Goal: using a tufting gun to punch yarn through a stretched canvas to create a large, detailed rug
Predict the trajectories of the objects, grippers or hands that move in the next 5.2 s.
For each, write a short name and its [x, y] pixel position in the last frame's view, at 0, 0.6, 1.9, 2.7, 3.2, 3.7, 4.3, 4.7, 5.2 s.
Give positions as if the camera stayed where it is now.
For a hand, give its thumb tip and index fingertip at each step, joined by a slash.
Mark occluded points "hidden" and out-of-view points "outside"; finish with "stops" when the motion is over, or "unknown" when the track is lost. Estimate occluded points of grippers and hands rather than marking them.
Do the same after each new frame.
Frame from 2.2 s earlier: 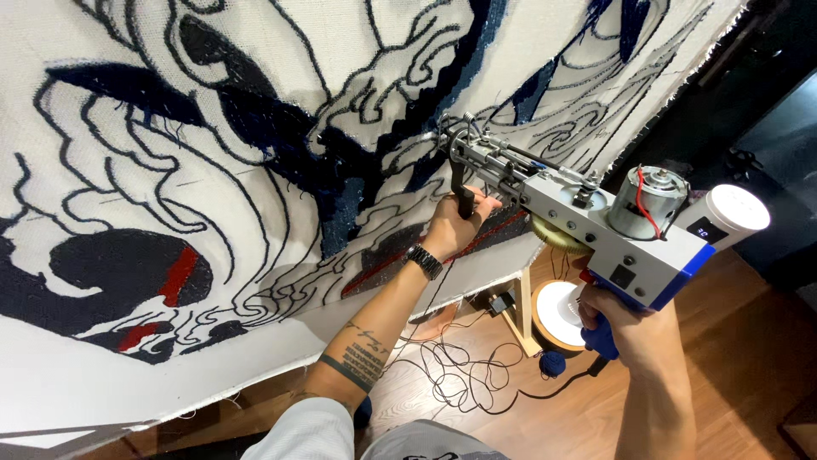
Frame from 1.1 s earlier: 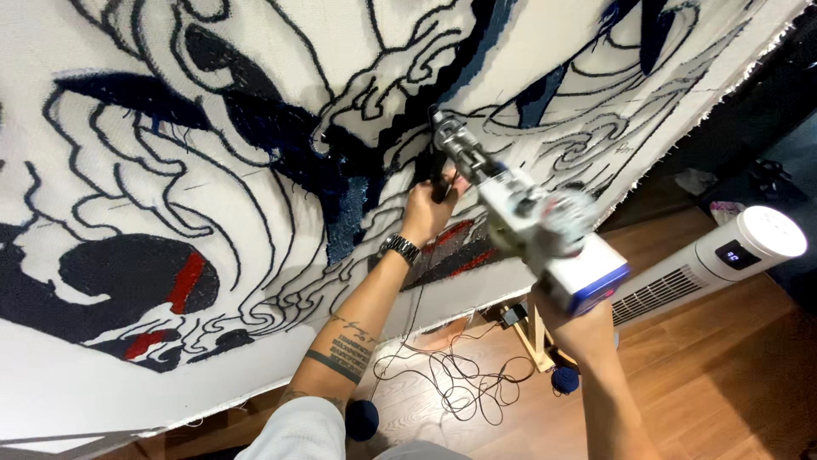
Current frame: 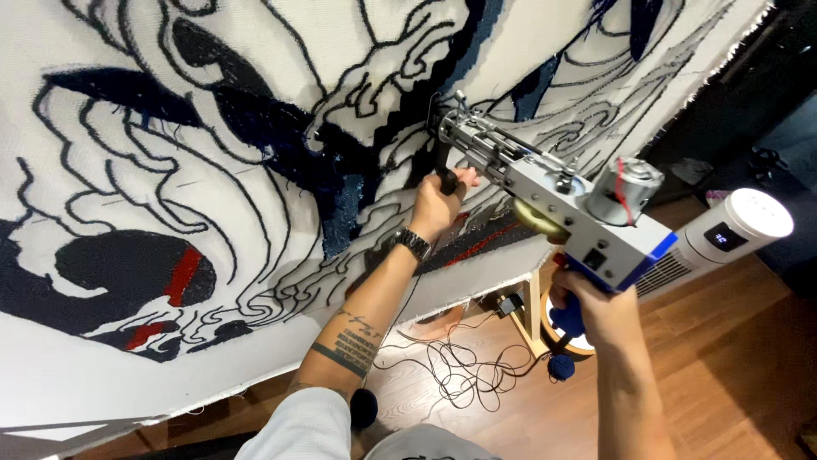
silver and blue tufting gun: [562, 208] [619, 241] [562, 216] [525, 198] [556, 204] [619, 237] [633, 263] [661, 262] [624, 251]
left hand: [477, 175]/[476, 178] [504, 201]/[511, 204] [490, 190]/[487, 191] [475, 171]/[467, 168] [475, 165]/[471, 178] [511, 193]/[516, 193] [509, 201]/[512, 192] [523, 222]/[508, 189] [464, 182]/[435, 127]
right hand: [551, 269]/[555, 274] [615, 310]/[617, 289] [559, 285]/[560, 296] [523, 263]/[518, 260] [542, 266]/[543, 266] [615, 309]/[612, 295] [619, 333]/[626, 316] [640, 331]/[652, 315] [617, 317]/[627, 310]

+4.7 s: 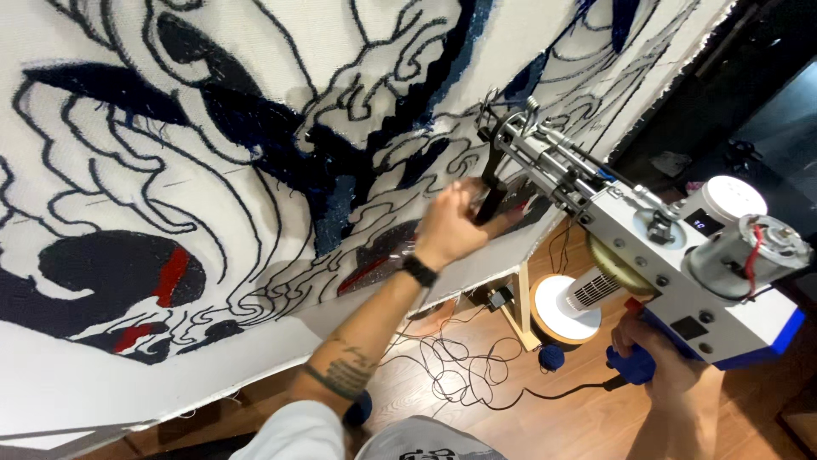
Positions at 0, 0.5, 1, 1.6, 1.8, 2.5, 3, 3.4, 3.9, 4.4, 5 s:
silver and blue tufting gun: [646, 250] [611, 240] [571, 224] [596, 241] [624, 248] [631, 252] [623, 249] [579, 226] [566, 219] [558, 215] [541, 205]
left hand: [513, 214]/[497, 183] [454, 176]/[425, 122] [451, 180]/[424, 129] [432, 161]/[416, 127] [448, 168]/[439, 126] [412, 138]/[403, 153] [433, 146]/[429, 128] [432, 150]/[428, 135] [431, 152]/[428, 135] [429, 150]/[426, 134] [450, 180]/[454, 179]
right hand: [627, 317]/[638, 302] [605, 304]/[614, 297] [571, 291]/[575, 280] [592, 306]/[597, 302] [615, 317]/[622, 298] [624, 328]/[626, 304] [615, 321]/[617, 310] [578, 298]/[580, 274] [569, 290]/[572, 267] [566, 293]/[568, 273] [534, 277]/[533, 277]

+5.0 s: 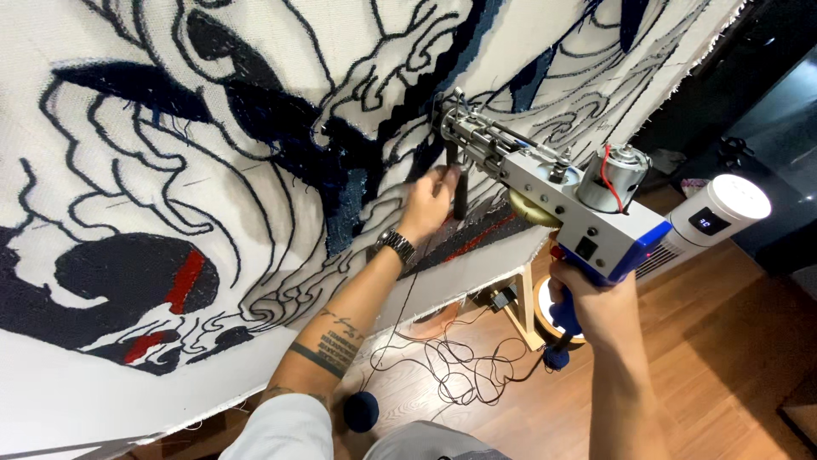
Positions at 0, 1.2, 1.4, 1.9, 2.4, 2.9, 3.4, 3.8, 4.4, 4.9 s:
silver and blue tufting gun: [554, 198] [530, 196] [530, 193] [549, 195] [580, 209] [621, 229] [604, 224] [596, 214] [586, 207] [558, 196]
left hand: [460, 178]/[463, 176] [450, 163]/[445, 163] [449, 161]/[444, 163] [459, 163]/[455, 173] [468, 178]/[465, 199] [502, 190]/[492, 218] [498, 199]/[489, 207] [494, 204]/[483, 206] [487, 202]/[479, 202] [486, 186]/[473, 187]
right hand: [553, 267]/[553, 268] [525, 260]/[521, 256] [528, 259]/[521, 251] [540, 257]/[544, 264] [570, 278]/[576, 280] [617, 301]/[609, 277] [609, 297]/[602, 274] [605, 296]/[596, 265] [595, 284]/[588, 260] [556, 265]/[557, 260]

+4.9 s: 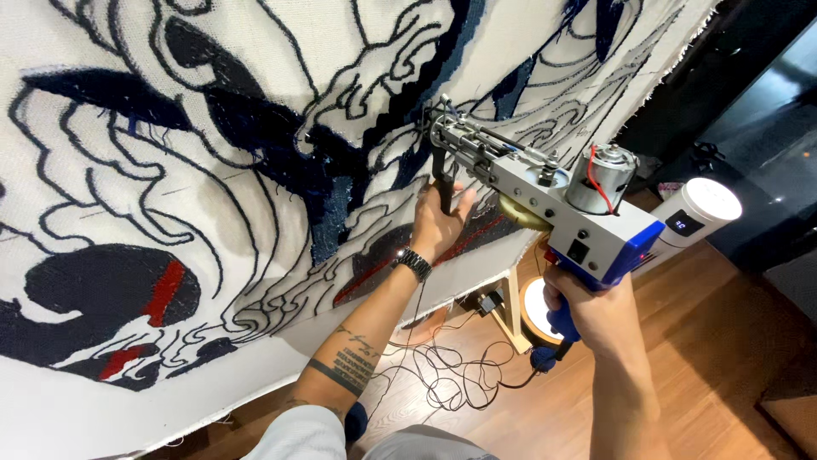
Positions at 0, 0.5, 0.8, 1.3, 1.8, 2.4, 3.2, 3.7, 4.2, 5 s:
silver and blue tufting gun: [544, 202] [524, 200] [520, 197] [537, 193] [608, 228] [587, 222] [555, 201] [528, 195] [525, 192] [595, 221]
left hand: [474, 193]/[460, 193] [449, 178]/[448, 181] [453, 171]/[453, 170] [449, 171]/[446, 178] [487, 201]/[480, 209] [480, 209]/[477, 210] [474, 190]/[469, 200] [459, 168]/[453, 190] [452, 161]/[450, 150] [478, 195]/[479, 200]
right hand: [544, 270]/[544, 266] [525, 270]/[518, 256] [524, 267]/[517, 253] [531, 257]/[531, 251] [604, 300]/[608, 293] [593, 292]/[586, 269] [553, 265]/[560, 276] [529, 259]/[531, 260] [528, 252]/[525, 241] [591, 290]/[596, 283]

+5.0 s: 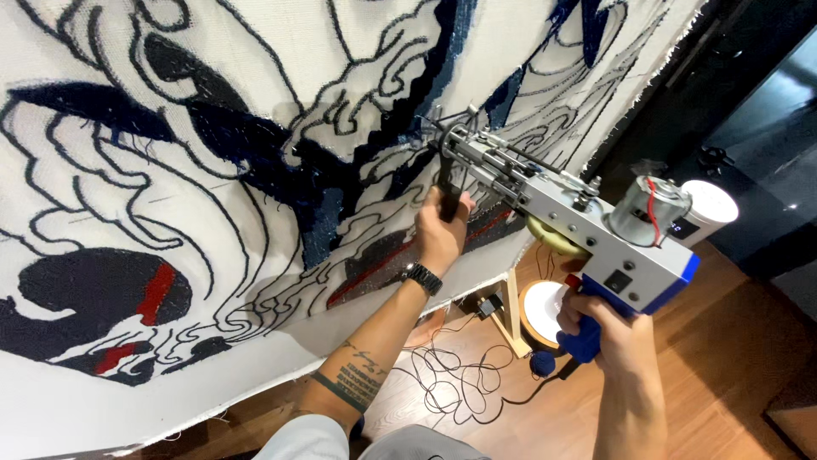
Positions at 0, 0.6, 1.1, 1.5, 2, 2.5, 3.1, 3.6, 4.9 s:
silver and blue tufting gun: [577, 225] [581, 234] [571, 224] [591, 229] [590, 228] [590, 233] [593, 241] [593, 239] [569, 218]
left hand: [465, 198]/[466, 202] [478, 207]/[472, 205] [475, 214]/[466, 210] [482, 206]/[474, 210] [481, 214]/[471, 213] [485, 199]/[483, 209] [475, 180]/[469, 175] [479, 186]/[474, 191] [473, 193]/[459, 189]
right hand: [569, 294]/[574, 287] [583, 305]/[583, 280] [572, 298]/[572, 271] [587, 302]/[580, 278] [588, 304]/[579, 278] [588, 306]/[584, 287] [594, 311]/[586, 290] [596, 312]/[582, 290] [571, 288]/[570, 263]

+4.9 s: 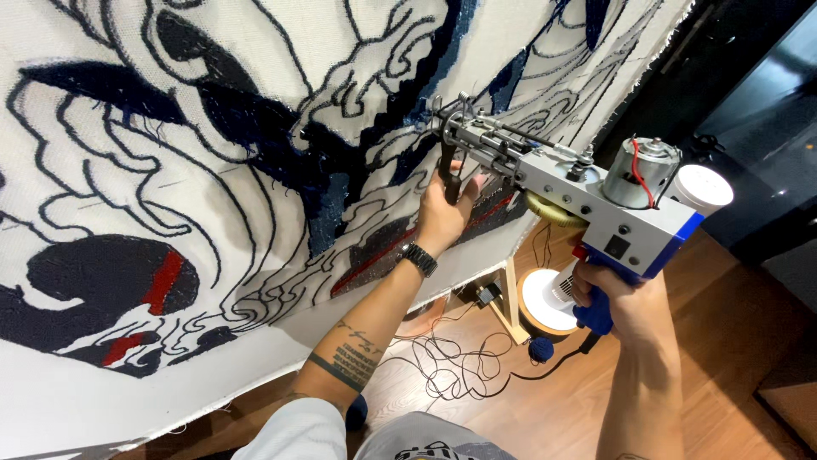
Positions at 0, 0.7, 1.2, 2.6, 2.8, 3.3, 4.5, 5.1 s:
silver and blue tufting gun: [574, 199] [541, 203] [588, 215] [557, 202] [553, 200] [550, 204] [544, 204] [531, 194]
left hand: [479, 178]/[463, 174] [467, 176]/[453, 168] [461, 181]/[442, 158] [430, 151]/[419, 118] [429, 151]/[419, 118] [428, 152]/[417, 119] [429, 159]/[417, 121] [459, 183]/[458, 196]
right hand: [578, 268]/[576, 243] [557, 262]/[560, 272] [592, 278]/[597, 266] [565, 269]/[561, 248] [562, 268]/[562, 246] [561, 269]/[558, 254] [541, 263]/[545, 284] [537, 265]/[545, 288]

